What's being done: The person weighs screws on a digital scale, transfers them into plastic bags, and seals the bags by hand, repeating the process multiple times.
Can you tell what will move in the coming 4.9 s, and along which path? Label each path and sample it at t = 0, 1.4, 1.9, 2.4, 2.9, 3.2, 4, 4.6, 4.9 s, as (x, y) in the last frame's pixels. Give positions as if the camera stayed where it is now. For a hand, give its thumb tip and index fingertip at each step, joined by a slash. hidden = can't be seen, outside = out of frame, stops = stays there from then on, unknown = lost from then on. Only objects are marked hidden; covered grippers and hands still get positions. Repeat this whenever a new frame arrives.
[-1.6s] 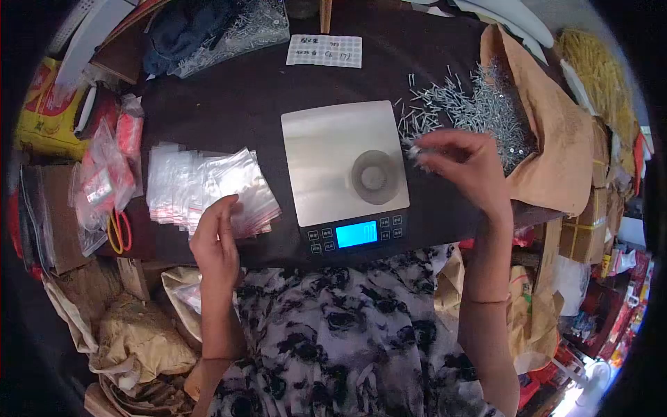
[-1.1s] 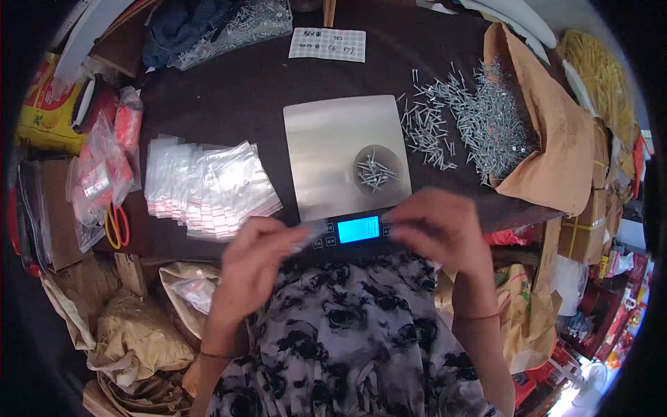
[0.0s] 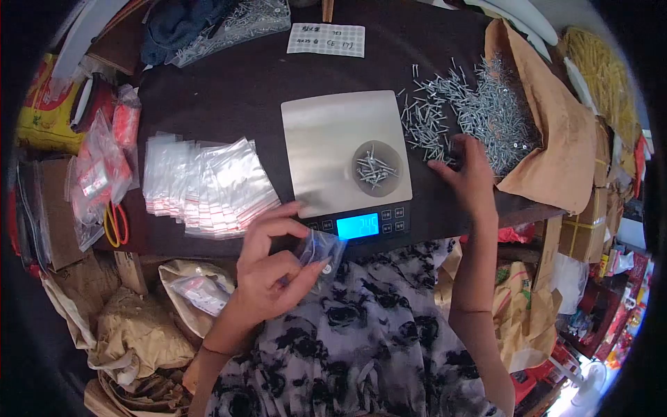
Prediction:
small translucent plastic cup: (374, 169) (374, 169) (377, 168) (374, 248) (381, 159) stops
small clear zip bag: (321, 255) (323, 243) (318, 239) (339, 241) (336, 233) (334, 209) (316, 195) (312, 199) (317, 194)
bunch of silver screws: (373, 169) (373, 169) (373, 169) (357, 198) (338, 231) (331, 202) (315, 186) (305, 197) (306, 197)
left hand: (316, 265)/(292, 277) (324, 275)/(315, 268) (317, 266)/(314, 261) (348, 267)/(353, 257) (327, 263)/(336, 254) (324, 245)/(331, 238) (318, 234)/(324, 224) (309, 213)/(299, 178) (311, 211)/(301, 179)
right hand: (438, 160)/(453, 141) (414, 161)/(413, 131) (378, 200)/(394, 137) (383, 264)/(351, 236) (381, 192)/(397, 133) (397, 221)/(384, 189) (343, 223)/(333, 206) (350, 227)/(327, 195) (359, 235)/(331, 201)

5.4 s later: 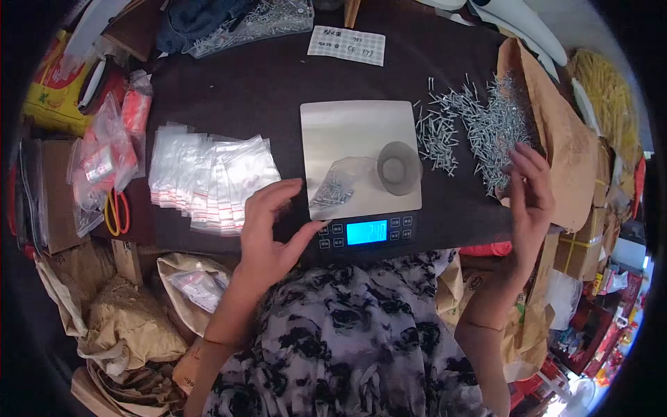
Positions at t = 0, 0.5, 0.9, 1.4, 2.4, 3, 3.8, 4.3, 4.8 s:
small clear zip bag: (340, 185) (340, 185) (360, 213) (364, 260) (457, 275) hidden hidden hidden hidden
small clear zip bag: hidden hidden hidden hidden hidden hidden (267, 182) (261, 176) (277, 199)
bunch of silver screws: (333, 191) (333, 191) (351, 205) (362, 253) hidden hidden hidden hidden hidden
bunch of silver screws: hidden hidden hidden hidden hidden (439, 144) (408, 171) (397, 172) (397, 172)
left hand: (316, 223)/(296, 187) (310, 211)/(300, 181) (347, 240)/(352, 235) (364, 285)/(369, 275) (326, 242)/(323, 235) (325, 237)/(324, 228) (288, 219)/(284, 215) (266, 207)/(271, 196) (261, 204)/(263, 197)
right hand: (514, 177)/(512, 153) (469, 185)/(464, 173) (414, 224)/(418, 196) (390, 280)/(396, 272) (455, 256)/(462, 260) (438, 163)/(437, 130) (413, 174)/(404, 155) (482, 144)/(465, 131) (457, 153)/(438, 155)

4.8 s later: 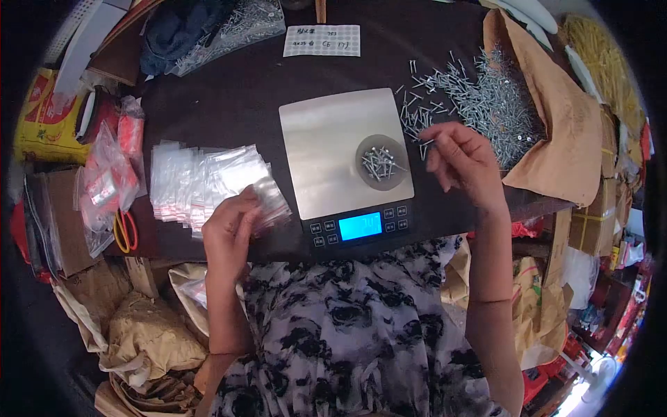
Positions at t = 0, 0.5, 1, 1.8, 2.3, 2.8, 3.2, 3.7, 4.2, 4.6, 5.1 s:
small translucent plastic cup: (381, 163) (381, 163) (381, 163) (381, 163) (390, 220) (381, 172) (382, 179) stops
small clear zip bag: (266, 202) (272, 211) (332, 254) (330, 205) (354, 225) (361, 222) (360, 245) (365, 253) (458, 282) hidden hidden
bunch of silver screws: (378, 162) (378, 162) (378, 162) (378, 162) (370, 189) (361, 221) (355, 249) hidden hidden hidden hidden
left hand: (252, 209)/(253, 202) (249, 214)/(259, 196) (330, 260)/(325, 252) (329, 240)/(318, 238) (361, 246)/(364, 236) (349, 244)/(352, 236) (360, 262)/(364, 244) (362, 267)/(355, 262) (340, 252)/(342, 242) (338, 250)/(338, 242) (312, 238)/(309, 231)
right hand: (439, 134)/(420, 139) (396, 156)/(386, 126) (399, 177)/(378, 182) (399, 178)/(407, 126) (393, 237)/(369, 200) (382, 202)/(388, 152) (390, 246)/(399, 238) (370, 272)/(388, 262) (453, 257)/(464, 257) (423, 156)/(439, 120) (433, 132)/(434, 120)

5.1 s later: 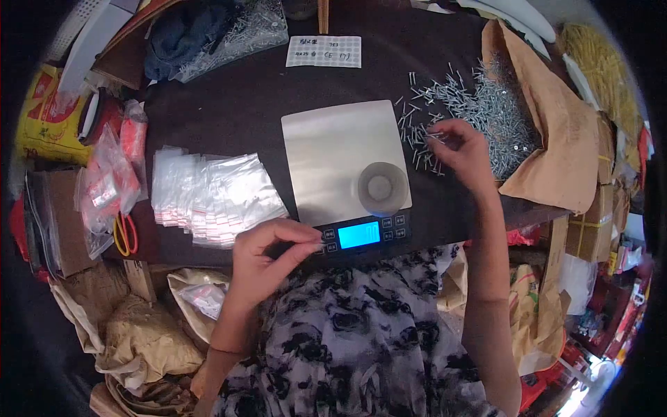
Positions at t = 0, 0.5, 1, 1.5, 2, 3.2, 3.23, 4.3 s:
small clear zip bag: hidden (260, 198) (257, 185) (271, 202) (270, 212) (359, 260) (364, 265) (344, 271)
bunch of silver screws: (436, 140) (373, 190) (367, 190) stops
left hand: (313, 246)/(310, 238) (273, 235)/(271, 227) (265, 222)/(269, 208) (265, 222)/(267, 212) (248, 222)/(259, 203) (337, 266)/(352, 252) (340, 271)/(353, 257) (347, 295)/(327, 300)
right hand: (431, 143)/(432, 131) (384, 192)/(380, 176) (430, 162)/(430, 138) (375, 196)/(376, 183) (390, 191)/(388, 174) (381, 260)/(379, 232) (378, 264)/(377, 241) (406, 213)/(411, 210)

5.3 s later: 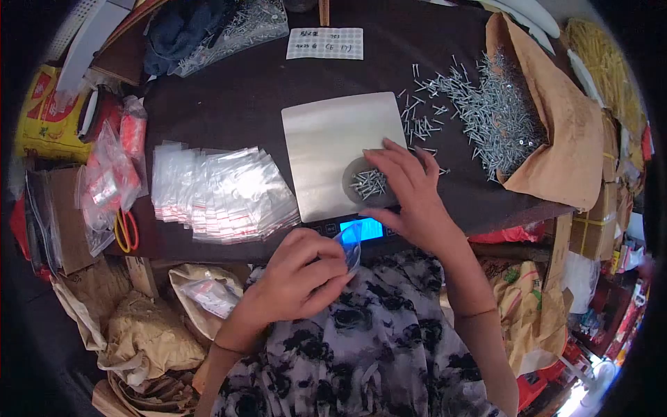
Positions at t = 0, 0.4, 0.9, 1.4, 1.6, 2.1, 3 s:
small translucent plastic cup: (370, 185) (386, 203) (389, 251) (374, 250) (373, 247) (370, 241) (383, 186)
bunch of silver screws: (368, 185) (387, 202) hidden hidden hidden hidden (339, 240)
left hand: (343, 277)/(340, 272) (346, 267)/(349, 260) (346, 266)/(355, 259) (348, 268)/(353, 261) (347, 266)/(346, 263) (347, 264)/(350, 259) (332, 253)/(336, 249)
right hand: (367, 219)/(371, 156) (385, 233)/(389, 175) (398, 274)/(365, 240) (387, 266)/(347, 241) (392, 270)/(344, 247) (400, 263)/(345, 233) (385, 218)/(394, 156)

